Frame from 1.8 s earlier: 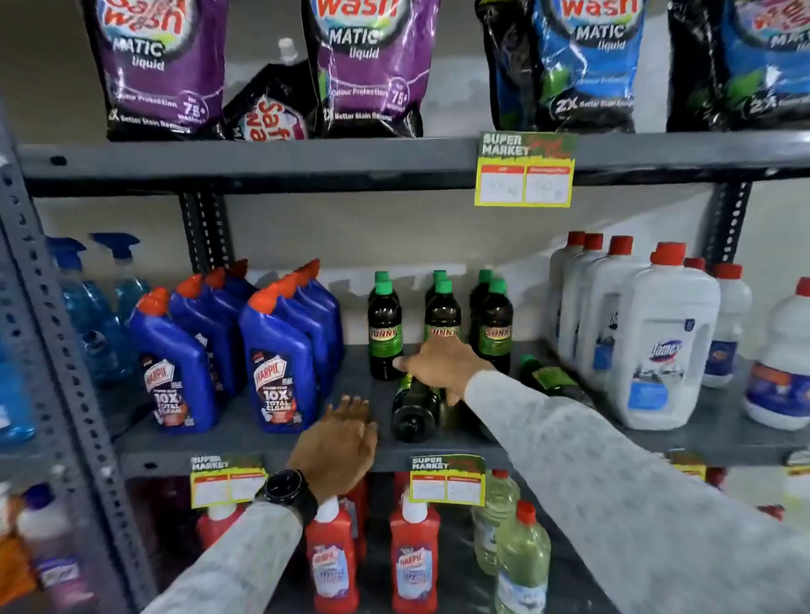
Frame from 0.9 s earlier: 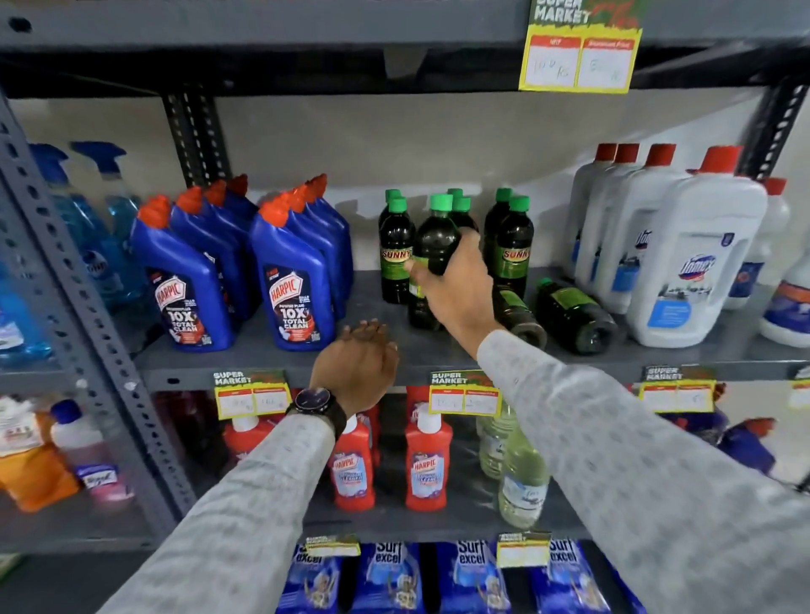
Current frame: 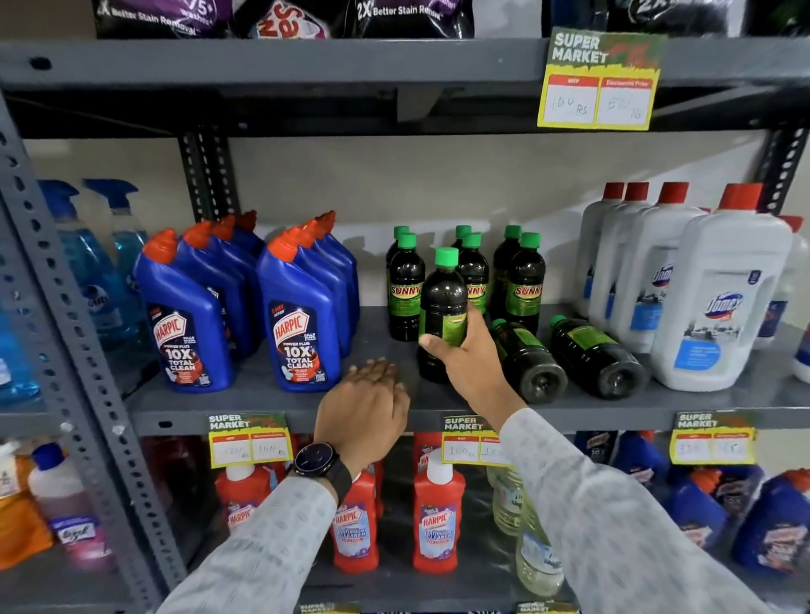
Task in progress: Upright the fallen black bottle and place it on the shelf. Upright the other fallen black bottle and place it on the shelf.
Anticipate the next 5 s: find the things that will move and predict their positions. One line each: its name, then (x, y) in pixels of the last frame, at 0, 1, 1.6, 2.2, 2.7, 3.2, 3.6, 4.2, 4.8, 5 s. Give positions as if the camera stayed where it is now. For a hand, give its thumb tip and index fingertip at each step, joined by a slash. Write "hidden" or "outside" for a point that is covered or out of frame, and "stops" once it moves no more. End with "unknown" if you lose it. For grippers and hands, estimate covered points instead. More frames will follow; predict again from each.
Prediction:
black Sunny bottle with green cap: (526, 360) (526, 360) (526, 360) (526, 360) (525, 363) (523, 301) (512, 316) stops
right hand: (422, 339)/(446, 303) (418, 344)/(445, 303) (421, 349)/(450, 310) (516, 297)/(526, 294) (489, 347)/(518, 345) (493, 311)/(540, 296) (489, 326)/(530, 301) (501, 343)/(514, 306) (484, 347)/(519, 309) (483, 347)/(521, 310)

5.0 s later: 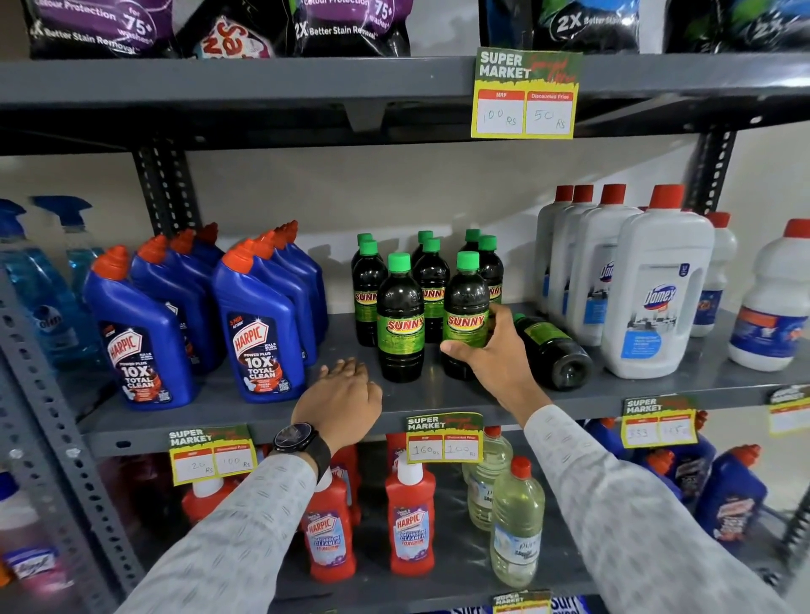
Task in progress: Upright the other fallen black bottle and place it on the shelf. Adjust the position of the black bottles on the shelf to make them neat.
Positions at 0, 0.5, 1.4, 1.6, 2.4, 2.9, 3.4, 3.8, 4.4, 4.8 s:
black Sunny bottle with green cap: (400, 320) (400, 320) (400, 320) (400, 320) (400, 320) (400, 320) (400, 320) (400, 319) (369, 329) (370, 330)
black Sunny bottle with green cap: (466, 317) (465, 318) (465, 318) (465, 318) (465, 318) (465, 318) (465, 318) (463, 316) (440, 325) (441, 325)
black Sunny bottle with green cap: (552, 352) (548, 352) (543, 302) (530, 319) stops
left hand: (369, 380)/(361, 360) (368, 381)/(359, 362) (369, 381)/(360, 363) (370, 380)/(361, 363) (369, 380)/(361, 360) (370, 380)/(361, 359) (368, 370)/(353, 339) (420, 367)/(394, 332) (382, 384)/(356, 328) (382, 385)/(360, 328)
right hand: (444, 348)/(479, 311) (546, 316)/(557, 309) (517, 315)/(559, 308) (504, 335)/(547, 324) (508, 355)/(535, 317) (504, 355)/(540, 320) (516, 344)/(534, 314) (446, 356)/(477, 332) (428, 373)/(460, 321) (430, 371)/(464, 324)

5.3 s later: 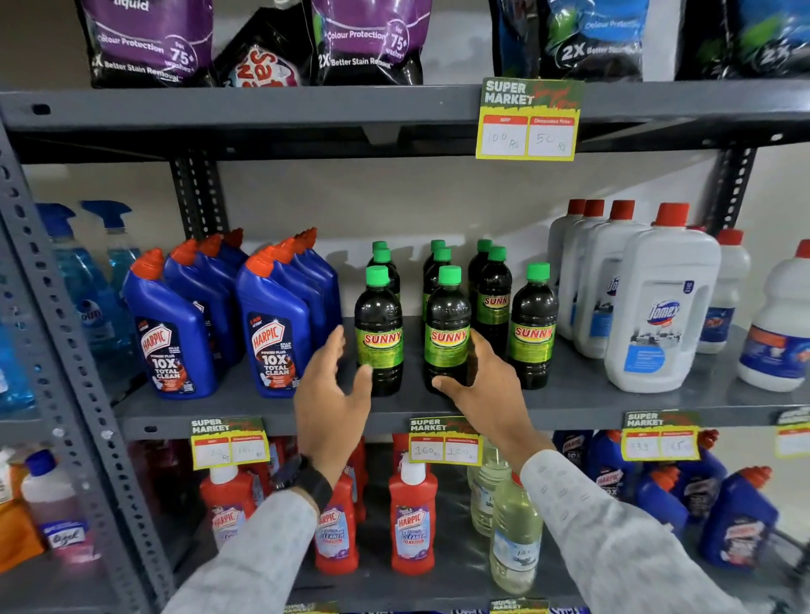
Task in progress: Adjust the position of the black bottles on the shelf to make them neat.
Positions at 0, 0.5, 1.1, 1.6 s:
left hand: (367, 368)/(337, 326) (465, 376)/(422, 330) (471, 379)/(435, 332) (469, 381)/(434, 335)
right hand: (435, 378)/(470, 326) (515, 370)/(554, 336) (508, 380)/(539, 334) (505, 381)/(532, 337)

